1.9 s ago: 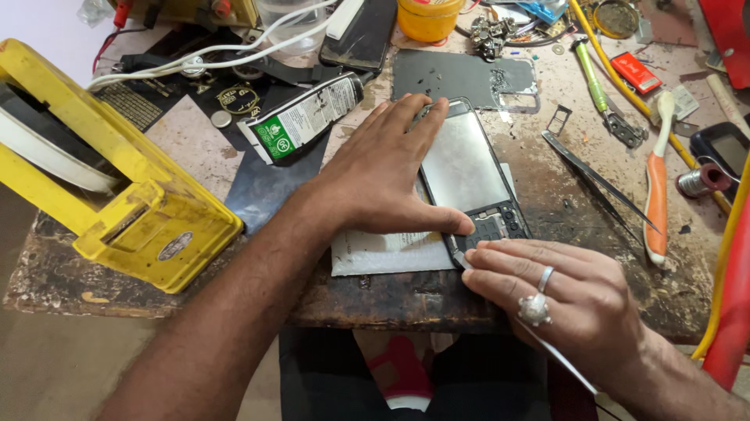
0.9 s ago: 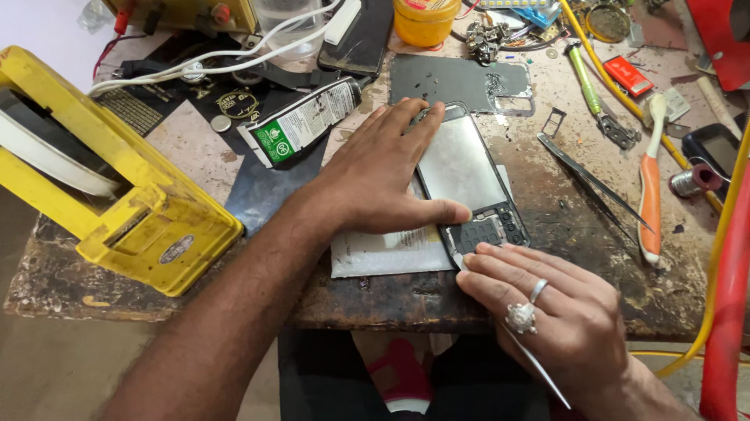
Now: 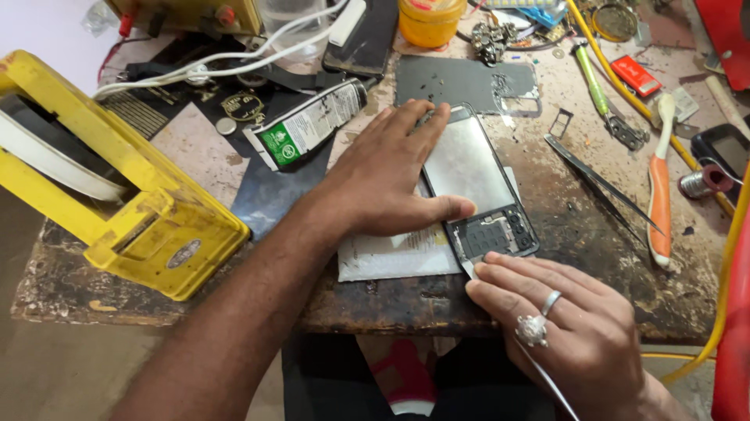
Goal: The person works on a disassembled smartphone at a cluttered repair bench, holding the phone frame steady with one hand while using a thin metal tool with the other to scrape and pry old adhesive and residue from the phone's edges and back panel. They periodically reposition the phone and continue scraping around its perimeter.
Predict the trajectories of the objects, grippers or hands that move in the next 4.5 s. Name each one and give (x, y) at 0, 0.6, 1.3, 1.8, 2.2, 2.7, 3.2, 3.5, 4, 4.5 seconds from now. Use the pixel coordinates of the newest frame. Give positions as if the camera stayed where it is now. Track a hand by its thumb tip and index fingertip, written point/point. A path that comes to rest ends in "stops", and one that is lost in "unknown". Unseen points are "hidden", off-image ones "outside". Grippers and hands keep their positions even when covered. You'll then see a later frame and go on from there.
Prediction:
flat metal scraping tool: (524, 347) (514, 334) (515, 336) (519, 347) (520, 346) (517, 313) (612, 349) (635, 310) (624, 252) (527, 219)
white paper envelope with QR code: (404, 250) (404, 250) (404, 250) (404, 250) (404, 250) (404, 250) (404, 250) (404, 250) (404, 250) (410, 207)
left hand: (469, 213)/(439, 104) (470, 211)/(440, 104) (466, 210)/(438, 104) (469, 209)/(439, 105) (465, 196)/(442, 106) (462, 173)/(448, 105) (468, 174)/(462, 118) (454, 204)/(462, 188) (473, 287)/(475, 247) (465, 277)/(460, 264)
right hand: (493, 281)/(475, 271) (496, 292)/(473, 274) (497, 287)/(473, 269) (499, 292)/(475, 272) (494, 284)/(469, 266) (497, 290)/(470, 264) (527, 312)/(524, 291) (547, 287)/(557, 270) (592, 259)/(588, 251) (542, 259)/(559, 230)

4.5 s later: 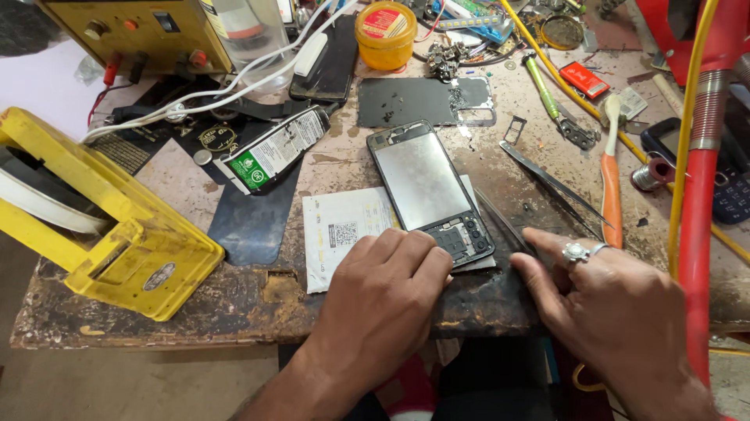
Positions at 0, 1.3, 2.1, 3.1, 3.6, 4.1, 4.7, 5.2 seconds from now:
disassembled smartphone frame: (430, 195) (391, 209) (385, 245) stops
metal tweezers: (554, 189) (635, 287) (556, 319) (556, 309) (586, 296) (568, 304) stops
white paper envelope with QR code: (373, 219) (383, 282) (411, 321) (406, 331) stops
left hand: (443, 283)/(436, 270) (444, 282)/(444, 170) (470, 279)/(441, 192) (466, 274)/(446, 192) (465, 272)/(447, 198) (464, 272)/(435, 183) stops
right hand: (522, 260)/(536, 231) (559, 279)/(596, 257) (503, 290)/(514, 275) (502, 295)/(510, 282) (502, 276)/(512, 263) (492, 275)/(506, 281) (491, 278)/(510, 281) (487, 282)/(503, 283)

